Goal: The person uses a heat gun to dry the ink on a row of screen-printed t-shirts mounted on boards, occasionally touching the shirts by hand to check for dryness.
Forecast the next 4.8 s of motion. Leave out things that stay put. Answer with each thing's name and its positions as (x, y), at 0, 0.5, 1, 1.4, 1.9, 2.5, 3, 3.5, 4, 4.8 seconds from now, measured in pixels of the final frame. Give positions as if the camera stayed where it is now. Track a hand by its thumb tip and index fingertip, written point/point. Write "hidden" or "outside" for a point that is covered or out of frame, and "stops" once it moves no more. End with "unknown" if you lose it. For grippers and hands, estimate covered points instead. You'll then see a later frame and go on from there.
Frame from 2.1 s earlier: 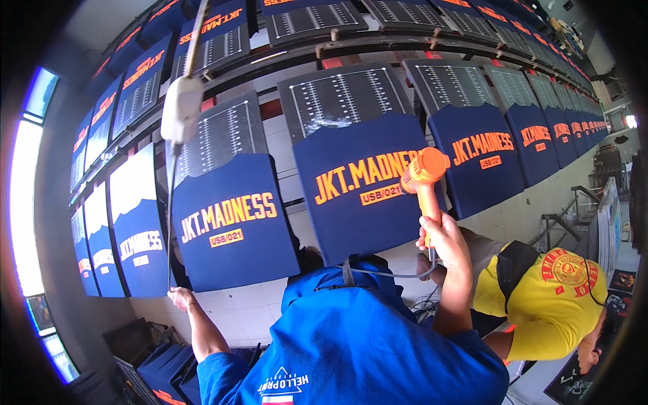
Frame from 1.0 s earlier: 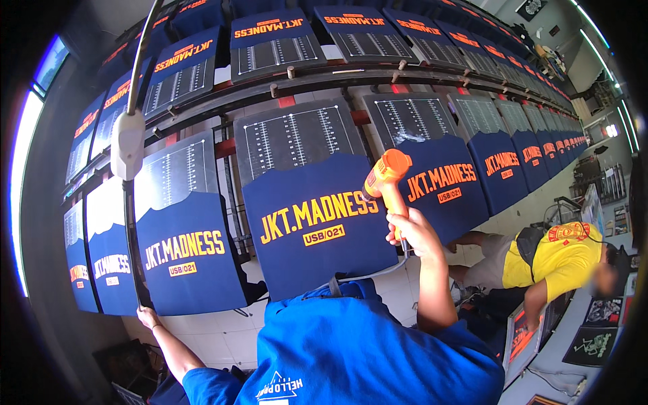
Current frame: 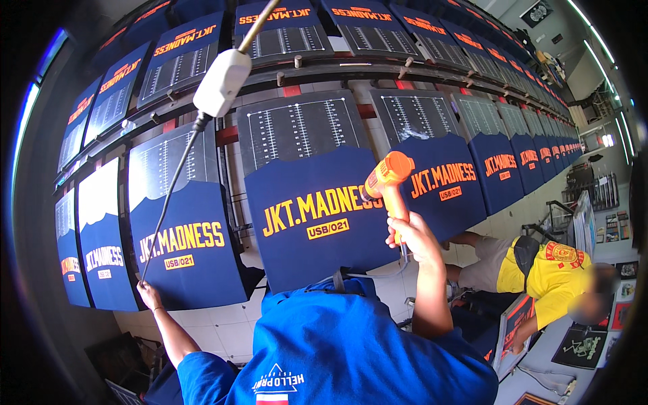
orange heat gun: (391, 179) (374, 168) (380, 194) (364, 191) (348, 173) (349, 190) (340, 196) (338, 166) (324, 201) (306, 178)
power cord with white socket: (221, 86) (223, 69) (228, 72) (230, 70) (233, 70) (250, 72) (219, 60) (248, 68) (297, 54) (283, 60)
left hand: (142, 279)/(140, 279) (147, 276)/(140, 281) (148, 276)/(140, 281) (148, 276)/(140, 281) (148, 276)/(140, 281) (148, 277)/(140, 281) (147, 280)/(138, 279) (151, 293)/(140, 290) (144, 269)/(138, 266) (143, 282)/(146, 285)
right hand: (391, 220)/(388, 219) (377, 209)/(376, 212) (384, 237)/(385, 237) (373, 236)/(373, 236) (355, 216)/(357, 217) (357, 236)/(358, 235) (354, 242)/(353, 239) (347, 210)/(346, 212) (335, 248)/(337, 247) (314, 226)/(317, 225)

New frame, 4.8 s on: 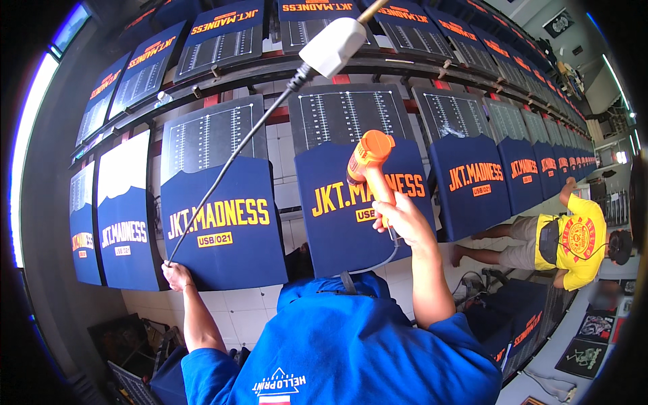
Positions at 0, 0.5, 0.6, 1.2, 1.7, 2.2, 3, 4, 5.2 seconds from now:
orange heat gun: (371, 159) (360, 186) (357, 181) (337, 166) (332, 186) (321, 196) (348, 199) (396, 197) (393, 203)
power cord with white socket: (331, 49) (327, 16) (343, 32) (353, 30) (367, 30) (360, 22) (339, 27) (302, 28) (76, 81)
left hand: (166, 261)/(168, 264) (167, 261)/(169, 264) (167, 260)/(170, 264) (168, 261)/(171, 265) (169, 261)/(171, 265) (168, 261)/(171, 265) (167, 260)/(169, 264) (165, 256)/(166, 263) (105, 300)/(109, 304)
right hand: (377, 205)/(376, 205) (372, 233)/(373, 232) (369, 229)/(370, 229) (351, 213)/(353, 213) (352, 232)/(354, 230) (344, 244)/(346, 241) (365, 244)/(366, 243) (401, 243)/(399, 240) (386, 251)/(380, 234)

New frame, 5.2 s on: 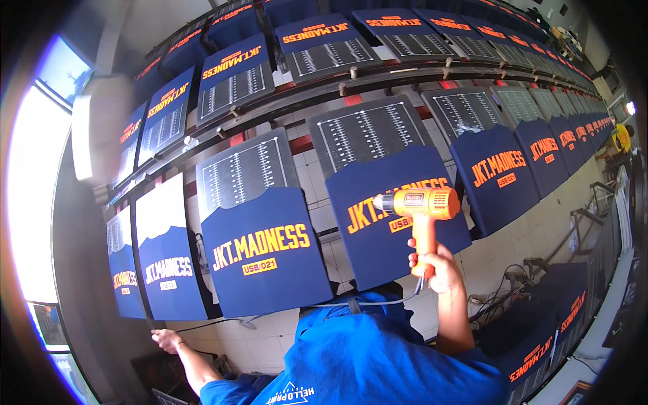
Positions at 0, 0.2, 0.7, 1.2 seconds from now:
orange heat gun: (423, 208) (360, 219) (300, 223) (292, 217)
power cord with white socket: (101, 132) hidden (177, 322) (158, 92)
left hand: (152, 329)/(157, 333) (118, 338)/(123, 342) (126, 313)/(134, 319) (144, 304)/(149, 309)
right hand: (423, 253)/(415, 239) (366, 260)/(360, 251) (298, 256)/(306, 244) (290, 251)/(297, 243)

